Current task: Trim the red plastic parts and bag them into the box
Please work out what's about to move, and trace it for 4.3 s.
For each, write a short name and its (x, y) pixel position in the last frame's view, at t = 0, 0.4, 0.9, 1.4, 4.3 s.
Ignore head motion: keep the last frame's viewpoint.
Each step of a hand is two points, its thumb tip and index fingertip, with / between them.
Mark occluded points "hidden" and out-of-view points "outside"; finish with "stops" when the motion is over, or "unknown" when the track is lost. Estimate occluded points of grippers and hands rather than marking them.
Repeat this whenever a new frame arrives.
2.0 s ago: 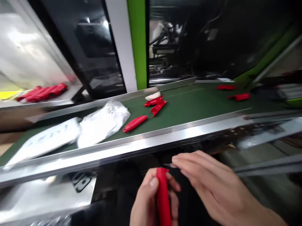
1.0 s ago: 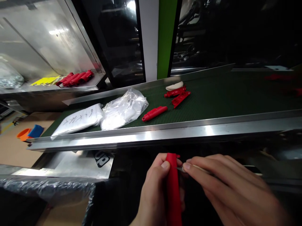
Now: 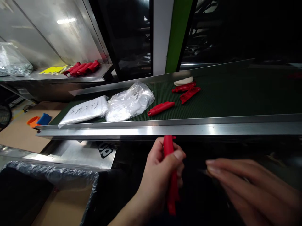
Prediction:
red plastic handle part: (171, 175) (179, 179) (188, 183) (184, 182) (132, 118)
trimming knife with pale handle: (209, 173) (220, 163) (211, 162) (199, 165) hidden
left hand: (181, 149)/(178, 151) (201, 175)/(186, 171) (207, 210)/(199, 194) (189, 183)/(195, 181) (133, 105)/(133, 96)
right hand: (228, 185)/(210, 172) (221, 173)/(200, 162) (231, 172)/(214, 159) (221, 181)/(202, 168) unknown

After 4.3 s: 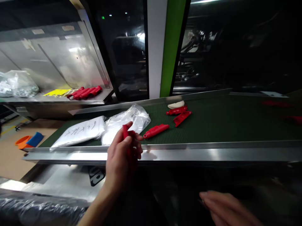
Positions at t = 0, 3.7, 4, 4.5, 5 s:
red plastic handle part: (129, 148) hidden (106, 205) (125, 221) outside
small clear plastic bag: hidden hidden (119, 174) outside (140, 212)

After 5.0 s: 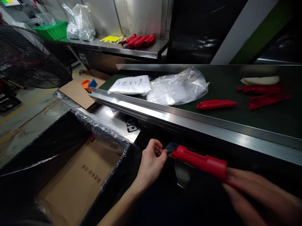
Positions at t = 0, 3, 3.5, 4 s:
red plastic handle part: (200, 162) hidden hidden (91, 139)

